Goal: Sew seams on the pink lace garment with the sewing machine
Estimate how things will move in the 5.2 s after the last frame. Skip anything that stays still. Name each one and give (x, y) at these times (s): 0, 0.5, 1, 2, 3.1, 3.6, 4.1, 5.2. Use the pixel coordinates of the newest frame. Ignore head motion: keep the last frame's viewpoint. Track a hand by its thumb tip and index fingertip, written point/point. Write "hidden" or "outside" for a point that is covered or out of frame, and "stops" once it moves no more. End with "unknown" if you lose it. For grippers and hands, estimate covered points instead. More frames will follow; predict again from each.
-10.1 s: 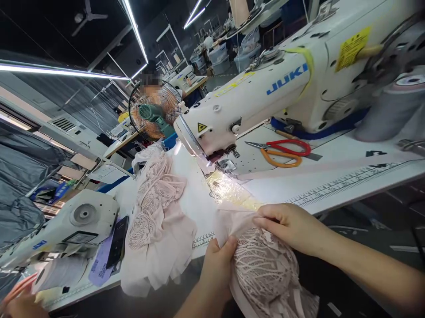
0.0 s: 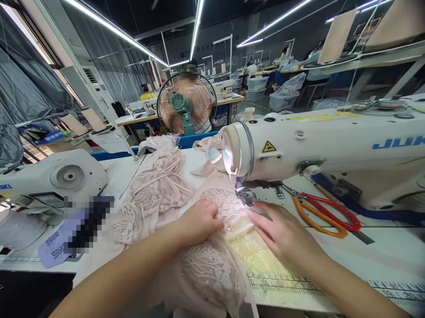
pink lace garment: (216, 238) (217, 247) (215, 236) (211, 217) (217, 224) (224, 229) (229, 229) (228, 228)
left hand: (220, 224)/(218, 227) (247, 250)/(243, 228) (239, 238)/(244, 222) (226, 202)/(234, 202) (232, 204)/(228, 207) (225, 214)/(233, 200) (233, 220)/(234, 218) (241, 215)/(237, 204)
right hand: (260, 224)/(250, 215) (264, 241)/(253, 236) (259, 228)/(251, 224) (252, 215)/(249, 213) (259, 244)/(252, 214) (245, 235)/(251, 251) (247, 235)/(248, 246) (247, 227)/(243, 217)

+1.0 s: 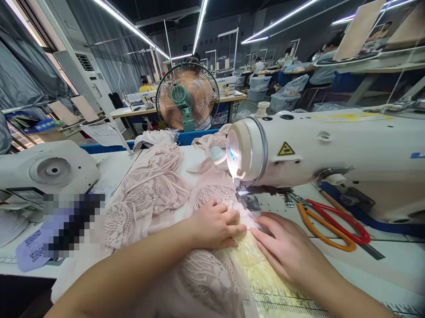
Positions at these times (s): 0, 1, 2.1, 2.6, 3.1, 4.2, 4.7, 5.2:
pink lace garment: (212, 243) (208, 221) (215, 230) (223, 235) (228, 235) (227, 234) (227, 231) (228, 224)
left hand: (239, 247)/(244, 229) (226, 205)/(233, 205) (232, 209)/(228, 212) (224, 218)/(233, 203) (232, 226)/(233, 223) (241, 221)/(237, 208) (237, 215)/(234, 205) (234, 221)/(233, 216)
right hand: (261, 237)/(252, 231) (254, 222)/(250, 219) (261, 255)/(255, 222) (246, 244)/(252, 262) (248, 244)/(248, 256) (248, 235)/(243, 222) (247, 231)/(244, 216) (251, 225)/(246, 219)

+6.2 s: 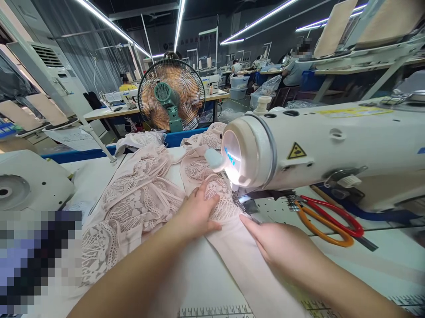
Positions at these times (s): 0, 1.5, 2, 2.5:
pink lace garment: (223, 210) (212, 195) (212, 191) (208, 184)
left hand: (220, 228)/(218, 197) (257, 297)/(256, 268) (233, 252)/(244, 245) (223, 228)/(235, 225)

